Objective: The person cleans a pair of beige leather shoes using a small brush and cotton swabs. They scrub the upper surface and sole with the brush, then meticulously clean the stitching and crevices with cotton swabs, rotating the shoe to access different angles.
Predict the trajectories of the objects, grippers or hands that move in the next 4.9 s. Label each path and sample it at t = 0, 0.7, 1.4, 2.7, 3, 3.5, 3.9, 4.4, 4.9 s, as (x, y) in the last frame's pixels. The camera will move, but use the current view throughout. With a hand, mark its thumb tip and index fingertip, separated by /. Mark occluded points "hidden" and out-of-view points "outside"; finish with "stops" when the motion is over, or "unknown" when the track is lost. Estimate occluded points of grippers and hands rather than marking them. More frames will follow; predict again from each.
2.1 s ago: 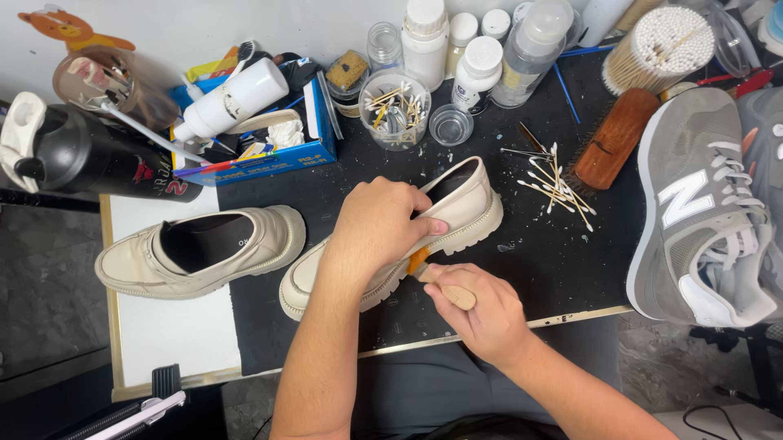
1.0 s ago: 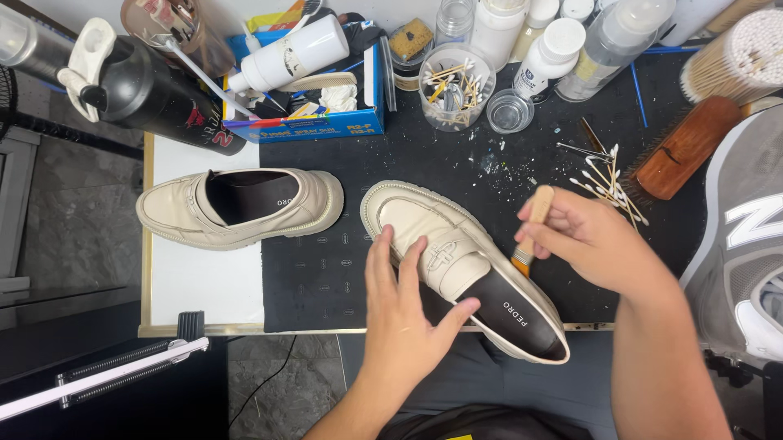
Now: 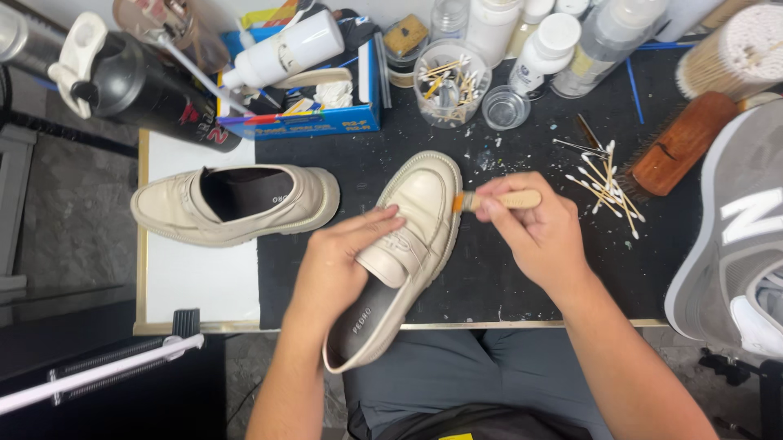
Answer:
beige leather loafer: (399, 257) (387, 245) (393, 245) (393, 242) (393, 241) (398, 244) (419, 228) (417, 221) (425, 218)
small wooden-handled brush with orange bristles: (495, 200) (471, 228) (491, 187) (480, 145) (461, 223) (530, 249) (550, 249) (526, 230) (512, 203)
left hand: (384, 248)/(401, 216) (362, 237)/(391, 205) (372, 233)/(394, 204) (376, 232)/(396, 204) (378, 232)/(394, 202) (370, 220)/(373, 192) (384, 211)/(383, 184) (385, 203)/(383, 178) (396, 205)/(402, 178)
right hand: (491, 203)/(492, 192) (459, 227)/(467, 227) (487, 184)/(489, 179) (466, 141)/(474, 138) (450, 228)/(455, 222) (535, 234)/(527, 231) (561, 233)/(555, 228) (519, 237)/(533, 221) (500, 212)/(510, 206)

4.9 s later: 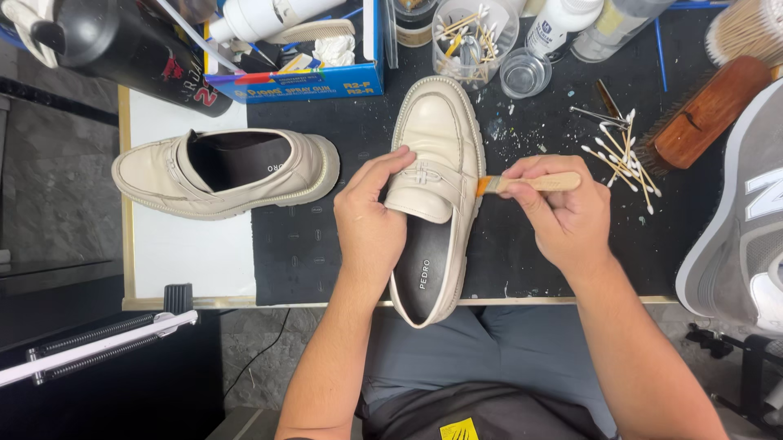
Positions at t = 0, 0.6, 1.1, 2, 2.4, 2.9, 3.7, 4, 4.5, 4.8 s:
beige leather loafer: (434, 198) (436, 197) (430, 195) (400, 196) (400, 192) (411, 188) (381, 219) stops
small wooden-handled brush with orange bristles: (527, 183) (529, 185) (495, 265) (530, 199) (543, 248) (569, 202) (397, 46) (365, 55) stops
left hand: (403, 184)/(410, 155) (415, 194)/(419, 149) (447, 304)/(429, 298) (346, 271)/(357, 268) (336, 260)/(346, 254) (370, 284)/(369, 279) (337, 353)/(337, 328) outside (364, 313)/(360, 309) (352, 272)/(337, 255)
right hand: (514, 193)/(526, 186) (517, 189)/(526, 181) (478, 269)/(488, 272) (494, 219)/(511, 206) (532, 258)/(549, 236) (582, 215)/(580, 213) (381, 67)/(382, 52) (470, 57)/(481, 41) (648, 184)/(655, 174) (625, 186)/(634, 182)

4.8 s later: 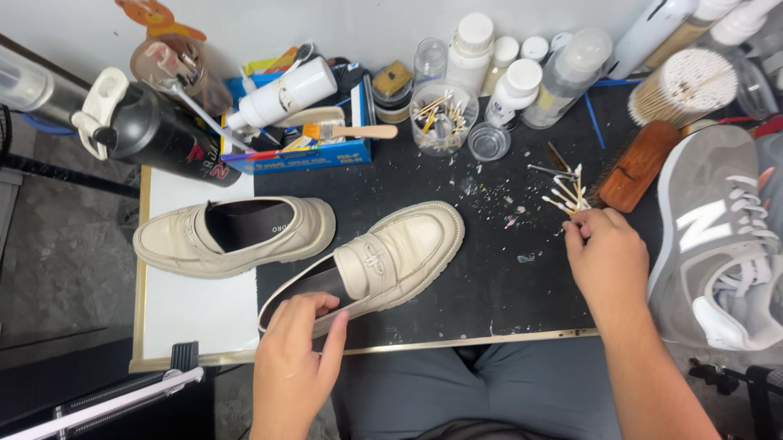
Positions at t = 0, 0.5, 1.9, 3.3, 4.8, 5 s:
cotton swab: hidden hidden (566, 197) (413, 270) (413, 268) (437, 253)
left hand: (343, 316)/(329, 302) (363, 304)/(346, 292) (375, 313)/(370, 285) (361, 256)/(369, 252) (370, 254)/(374, 252) (376, 292)/(358, 293)
right hand: (567, 225)/(574, 222) (562, 227)/(571, 227) (552, 196)/(560, 192) (418, 275)/(415, 261) (419, 271)/(416, 261) (439, 257)/(432, 246)

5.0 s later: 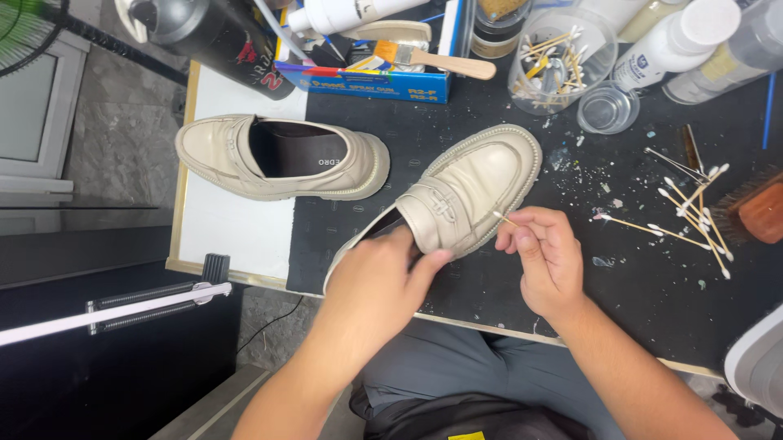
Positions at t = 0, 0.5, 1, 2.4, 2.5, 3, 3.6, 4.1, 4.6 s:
cotton swab: (519, 227) (513, 229) (491, 240) (479, 255) (482, 247) (482, 247) (482, 248) (485, 243) (485, 238)
left hand: (438, 257)/(415, 250) (437, 230)/(442, 225) (433, 219)/(431, 215) stops
right hand: (521, 233)/(515, 217) (504, 233)/(507, 223) (483, 241)/(485, 230) (471, 255)/(474, 250) (476, 249)/(476, 241) (476, 247)/(475, 239) (478, 248)/(474, 237) (479, 243)/(476, 232) (484, 240)/(480, 228)

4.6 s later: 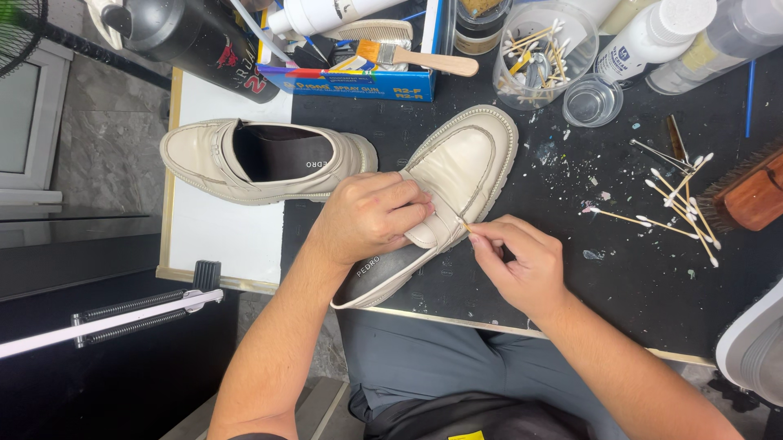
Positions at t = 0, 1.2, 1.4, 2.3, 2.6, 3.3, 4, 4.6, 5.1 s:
cotton swab: (476, 235) (469, 252) (472, 243) (472, 242) (470, 242) (466, 254) (457, 257) (523, 216) (575, 189)
left hand: (426, 216)/(420, 213) (424, 215)/(419, 212) (422, 217)/(420, 211) (421, 213)/(414, 204) (416, 207)/(406, 195) (418, 209)/(406, 196) (420, 207)/(407, 196) (417, 214)/(407, 202) (427, 250)/(401, 241)
right hand: (475, 236)/(471, 225) (462, 248)/(461, 239) (466, 242)/(466, 230) (467, 241)/(467, 230) (465, 240)/(465, 232) (459, 251)/(458, 243) (451, 256)/(453, 247) (518, 216)/(520, 212) (574, 187)/(571, 187)

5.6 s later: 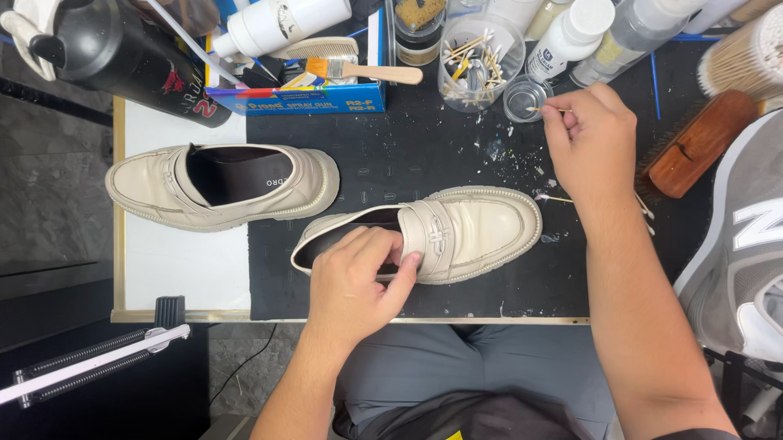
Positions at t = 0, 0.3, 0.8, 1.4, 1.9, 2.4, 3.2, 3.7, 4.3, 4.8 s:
cotton swab: (554, 110) (553, 106) (480, 229) (456, 249) (448, 246) (448, 239) (450, 232) (458, 227) (450, 233) (452, 225)
left hand: (415, 253)/(398, 255) (413, 231)/(398, 231) (422, 233)/(399, 237) (417, 221)/(408, 221) (418, 221)/(405, 228) (417, 219)/(406, 225) (418, 216)/(409, 222) stops
right hand: (548, 111)/(548, 108) (552, 104)/(551, 107) (465, 236)/(479, 228) (438, 253)/(450, 242) (447, 253)/(436, 240) (440, 236)/(440, 235) (440, 230)/(441, 228) (449, 225)/(449, 223) (439, 234)/(438, 230) (446, 228)/(440, 224)

